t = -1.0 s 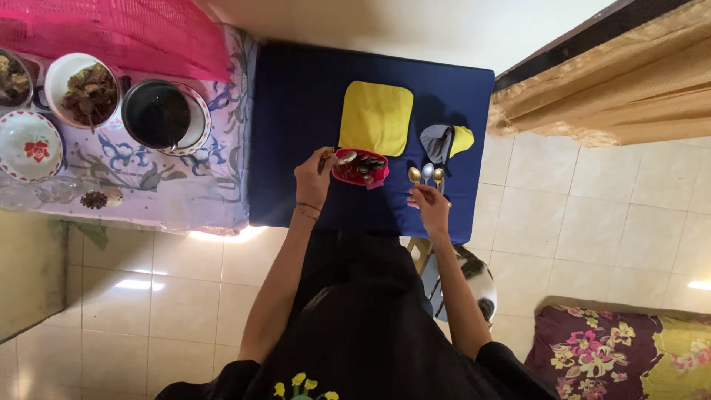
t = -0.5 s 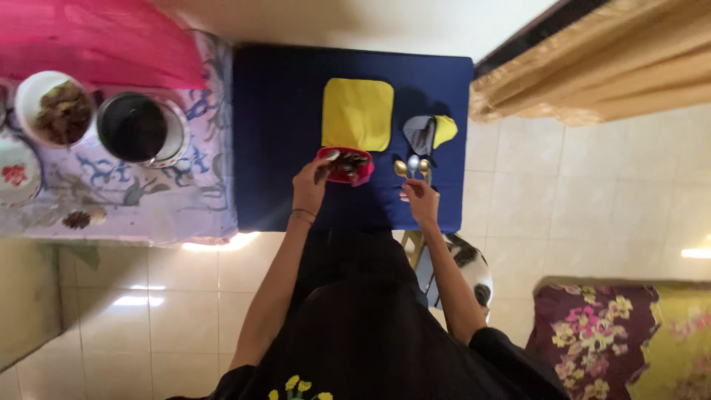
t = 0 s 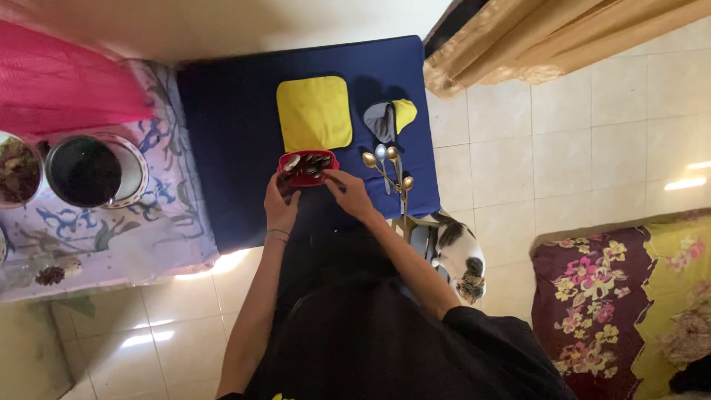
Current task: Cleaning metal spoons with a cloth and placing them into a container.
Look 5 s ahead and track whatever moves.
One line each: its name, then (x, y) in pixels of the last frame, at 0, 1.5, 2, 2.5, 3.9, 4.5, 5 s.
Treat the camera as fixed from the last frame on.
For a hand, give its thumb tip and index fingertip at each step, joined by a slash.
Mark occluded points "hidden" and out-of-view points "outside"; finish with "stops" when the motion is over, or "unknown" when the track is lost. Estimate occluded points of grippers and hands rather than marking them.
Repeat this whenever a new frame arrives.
gold spoon: (379, 170) (379, 170) (379, 170) (371, 169) (364, 168) stops
left hand: (298, 192)/(279, 170) (275, 215)/(275, 215) (281, 220)/(282, 220) (282, 221)/(284, 222) (278, 226)/(280, 226) stops
right hand: (327, 181)/(326, 169) (382, 177)/(388, 174) (376, 189)/(378, 193) (370, 183)/(372, 182) (367, 183)/(370, 184) (367, 183)/(370, 181) (380, 185)/(381, 184)

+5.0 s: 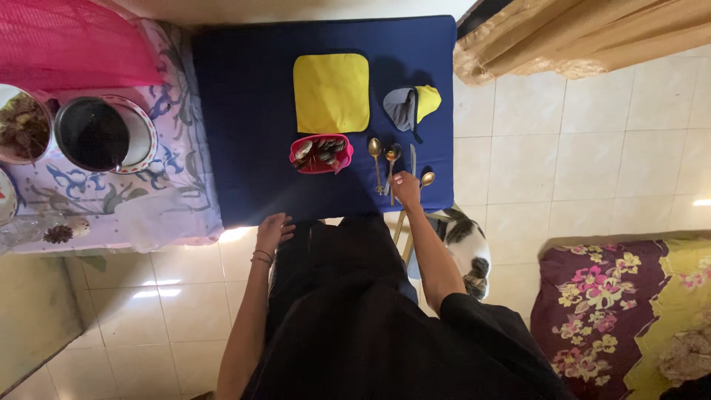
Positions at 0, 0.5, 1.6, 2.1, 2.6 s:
gold spoon: (424, 183) (424, 183) (419, 186) (401, 172) (390, 174)
left hand: (282, 214)/(284, 215) (305, 195)/(300, 185) (307, 181)/(314, 184) (303, 187)/(310, 184) (303, 178)/(310, 174)
right hand: (392, 178)/(394, 178) (352, 173)/(355, 169) (405, 199)/(412, 203) (396, 181)/(401, 181) (338, 197)/(333, 187)

